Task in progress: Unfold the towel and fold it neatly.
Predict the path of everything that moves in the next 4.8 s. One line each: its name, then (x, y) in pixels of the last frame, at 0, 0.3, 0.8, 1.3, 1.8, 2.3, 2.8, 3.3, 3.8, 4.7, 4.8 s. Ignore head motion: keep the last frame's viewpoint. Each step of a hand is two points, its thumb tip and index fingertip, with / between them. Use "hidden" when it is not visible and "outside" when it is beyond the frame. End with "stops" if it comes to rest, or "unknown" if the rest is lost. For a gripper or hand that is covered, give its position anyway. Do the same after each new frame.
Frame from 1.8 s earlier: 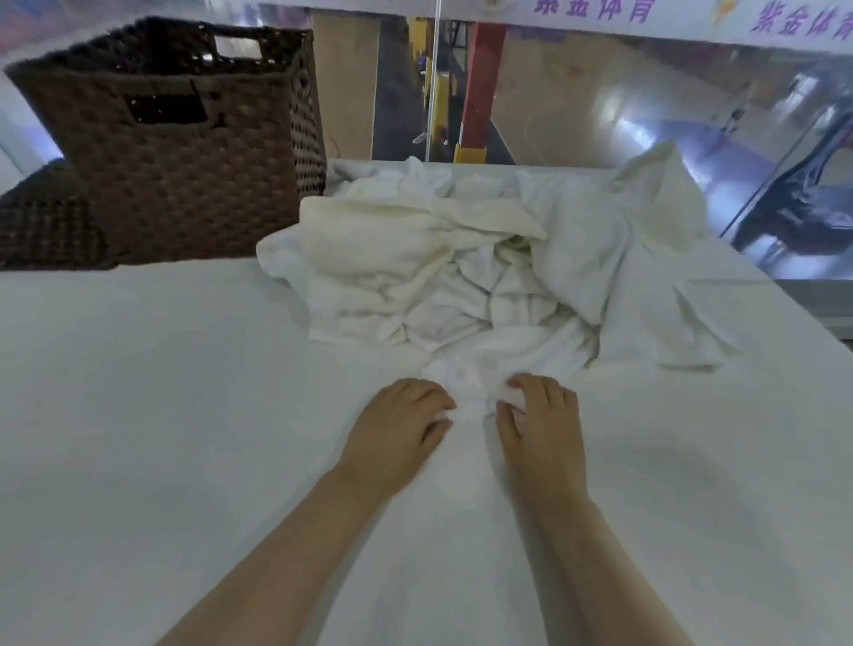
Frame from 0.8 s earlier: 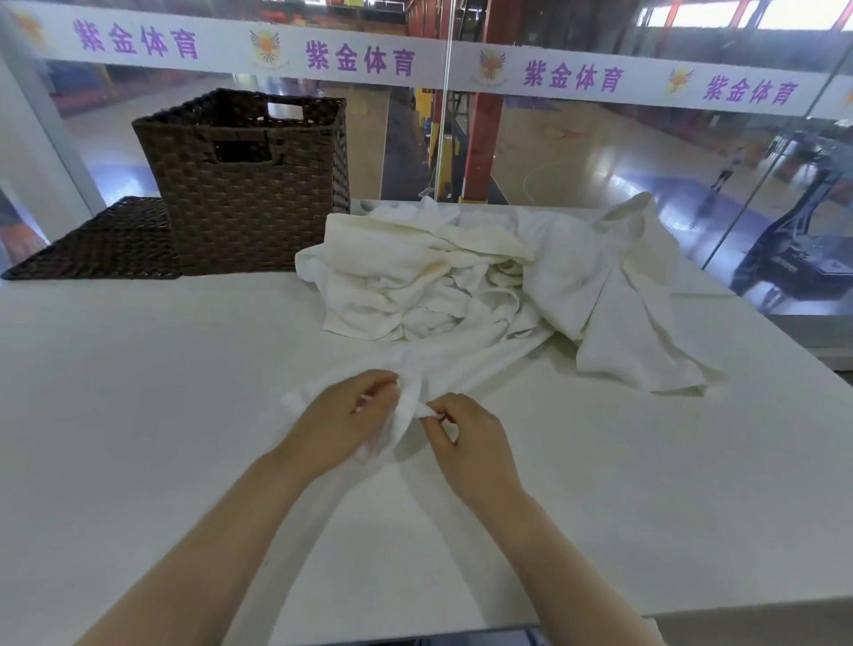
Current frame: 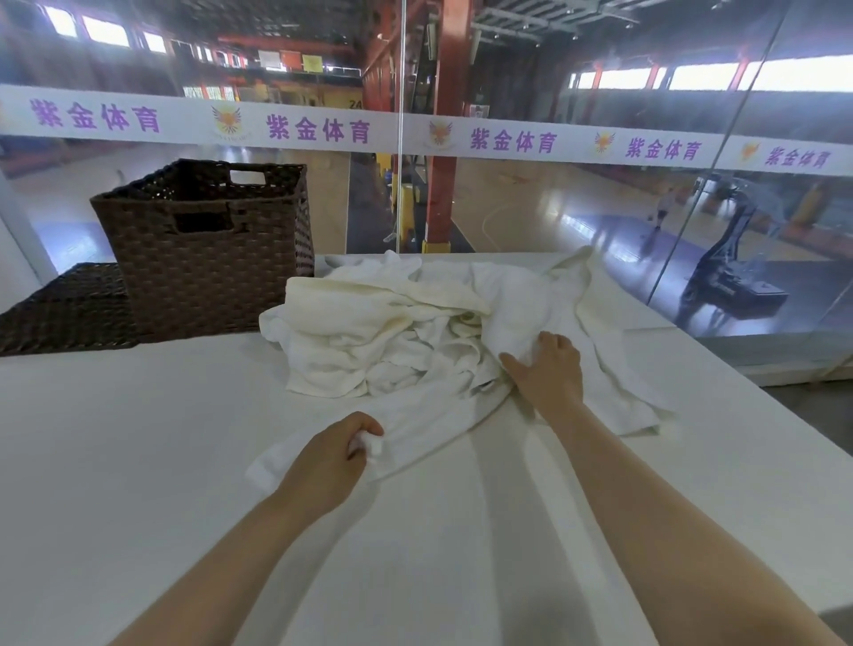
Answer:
white towel: (407, 426) (408, 407) (393, 385) (327, 389) (303, 421) (290, 412) (295, 415) (317, 410) (335, 404) (330, 403) (329, 403)
white towel with small tag: (526, 313) (509, 298) (516, 341) stops
left hand: (358, 445)/(381, 437) (356, 409)/(372, 401) (344, 349)/(344, 359) (140, 349)/(161, 366) (145, 413)/(144, 415) outside (92, 462)/(112, 431) (242, 454)/(261, 439) (268, 449)/(270, 456) (272, 453)/(274, 460) (271, 454)/(275, 459)
right hand: (507, 356)/(544, 341) (506, 316)/(506, 314) (476, 363)/(477, 347) (504, 370)/(509, 355) (401, 399)/(390, 367) (470, 323)/(464, 306) (434, 363)/(419, 345) (425, 419)/(427, 422) (439, 442)/(425, 404) (447, 416)/(436, 414) (428, 415)/(417, 417)

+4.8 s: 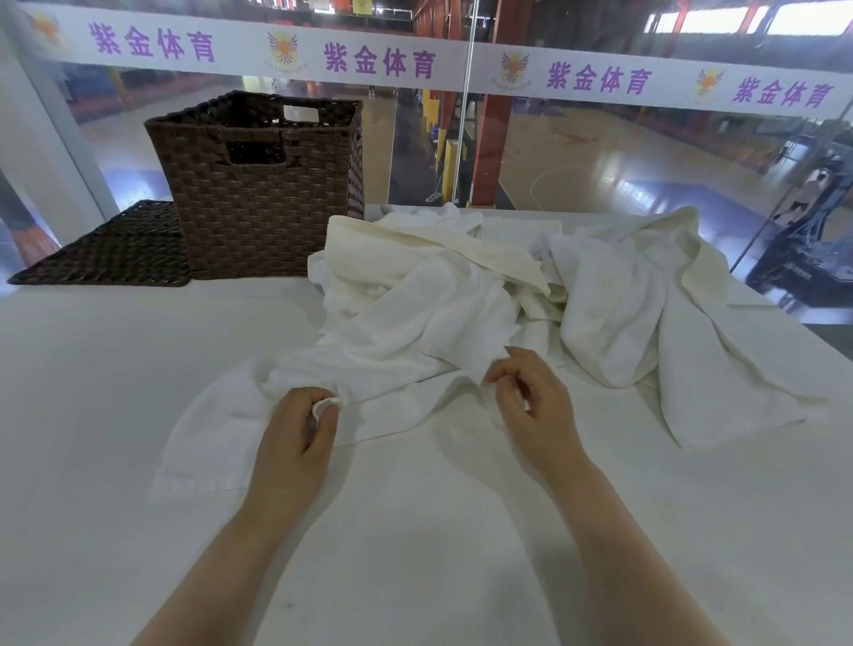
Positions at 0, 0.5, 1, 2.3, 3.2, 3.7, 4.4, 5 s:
white towel: (393, 357) (373, 368) (363, 357) (360, 361) (313, 312) (307, 317) (354, 265) (364, 302)
left hand: (330, 406)/(335, 411) (327, 404)/(338, 400) (347, 413)/(347, 419) (302, 309)/(306, 305) (81, 85)/(93, 100) outside outside (69, 22)/(87, 39)
right hand: (501, 381)/(490, 381) (428, 397)/(413, 379) (392, 363)/(393, 365) (423, 371)/(411, 344) (529, 271)/(489, 303) (535, 165)/(555, 185) (588, 108)/(605, 94) (596, 86)/(580, 80)

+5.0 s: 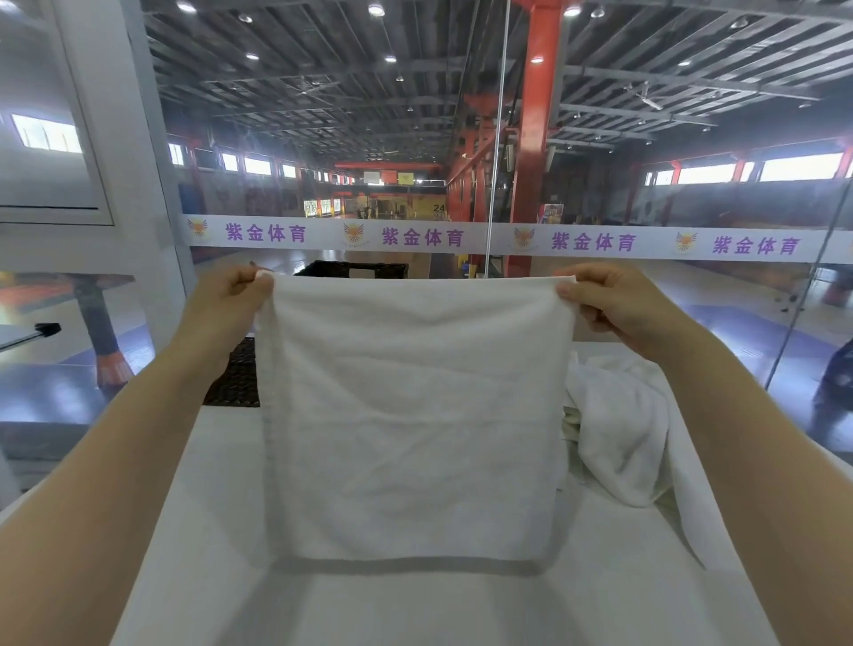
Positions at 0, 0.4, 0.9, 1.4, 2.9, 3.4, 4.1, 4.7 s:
white towel: (413, 420) (404, 365) (404, 584) (402, 582) (404, 566) (407, 567) (365, 547) (328, 565)
left hand: (271, 270)/(281, 279) (252, 266)/(261, 260) (238, 537)/(243, 540) (275, 518)/(274, 523) (496, 594)/(504, 545) (533, 631)/(554, 613) (422, 522)/(406, 525) (244, 580)/(231, 588)
right hand: (558, 285)/(549, 280) (563, 288)/(556, 280) (601, 546)/(585, 547) (540, 515)/(532, 514) (519, 501)/(517, 501) (514, 495)/(516, 497) (449, 419)/(450, 421) (300, 473)/(306, 470)

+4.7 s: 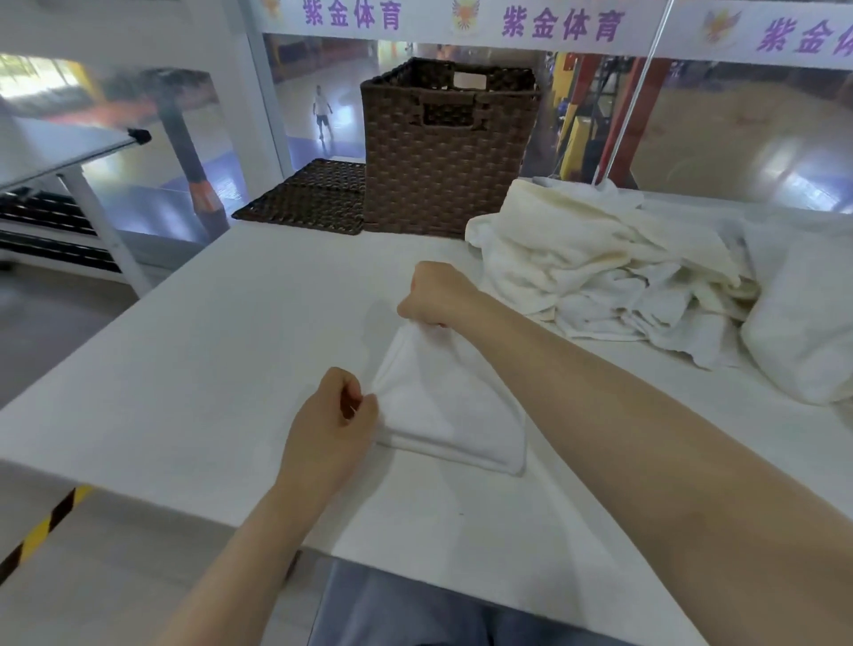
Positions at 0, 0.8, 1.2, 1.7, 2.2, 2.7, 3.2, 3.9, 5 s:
white towel: (446, 400) (452, 398) (437, 388) (301, 314) (290, 310) (307, 314) stops
white towel with small tag: (804, 317) (804, 317) (804, 317) (804, 317) (804, 317) (804, 317) (825, 305) (789, 302) (620, 354)
left hand: (366, 399)/(354, 404) (411, 382)/(421, 356) (427, 380)/(423, 341) (285, 310)/(287, 288) (272, 303)/(277, 283) (409, 335)/(414, 311) (577, 390)/(584, 365) (613, 401)/(612, 371) (482, 339)/(490, 317)
right hand: (412, 306)/(419, 304) (480, 363)/(475, 350) (463, 390)/(459, 356) (312, 317)/(320, 294) (305, 317)/(310, 293) (494, 344)/(480, 327) (763, 400)/(767, 369) (694, 395)/(694, 386) (721, 410)/(721, 383)

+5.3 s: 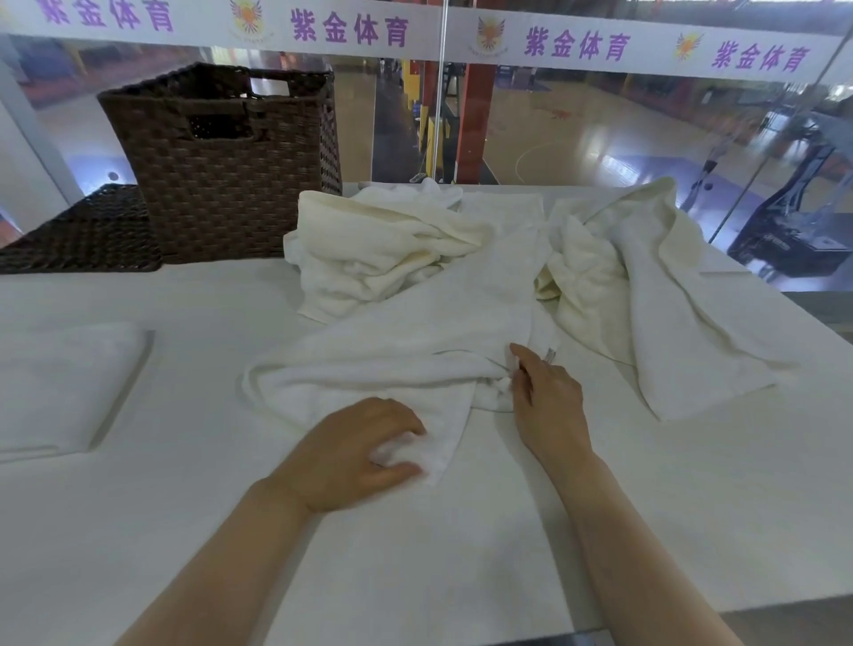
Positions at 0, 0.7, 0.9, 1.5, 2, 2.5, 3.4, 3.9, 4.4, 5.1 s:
white towel with small tag: (426, 349) (411, 352) (408, 354) (409, 359) (413, 362) (411, 365) (387, 375) (388, 383) (404, 367) (383, 387)
left hand: (422, 465)/(421, 433) (427, 469)/(426, 464) (419, 449)/(416, 449) (418, 448)/(418, 447) (413, 426)/(408, 424) (414, 422)/(402, 426) (400, 438)/(383, 456) (398, 437)/(373, 463) (376, 422)/(351, 447) (228, 232)/(206, 250)
right hand: (522, 375)/(514, 349) (448, 383)/(445, 374) (441, 403)/(438, 397) (436, 425)/(440, 410) (429, 432)/(432, 420) (420, 436)/(422, 428) (396, 355)/(382, 350) (338, 371)/(349, 364) (426, 275)/(405, 280) (541, 229)/(558, 238)

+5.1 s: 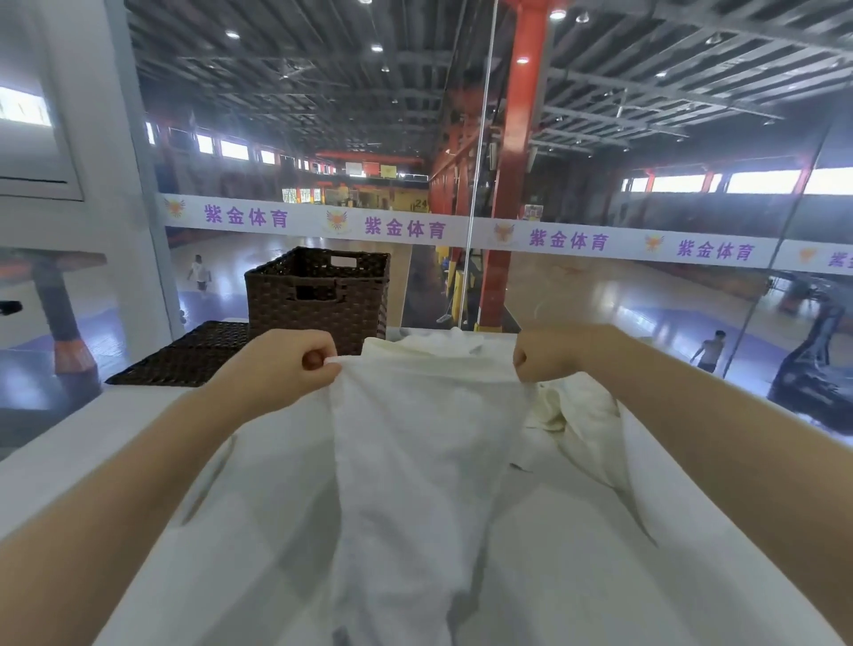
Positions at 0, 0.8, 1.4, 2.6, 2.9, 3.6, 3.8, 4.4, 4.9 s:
white towel with small tag: (420, 480) (452, 426) (463, 358) (452, 421) (446, 583) (432, 525) (435, 523) (434, 528) (444, 533)
left hand: (339, 365)/(326, 375) (299, 242)/(290, 256) (306, 159)/(306, 175) (314, 344)/(322, 364) (292, 529)/(292, 534) (346, 431)/(344, 448) (351, 430)/(346, 445) (360, 443)/(356, 450) (359, 455)/(365, 430)
right hand: (533, 372)/(544, 378) (584, 294)/(624, 291) (625, 202)/(612, 182) (611, 374)/(612, 375) unknown

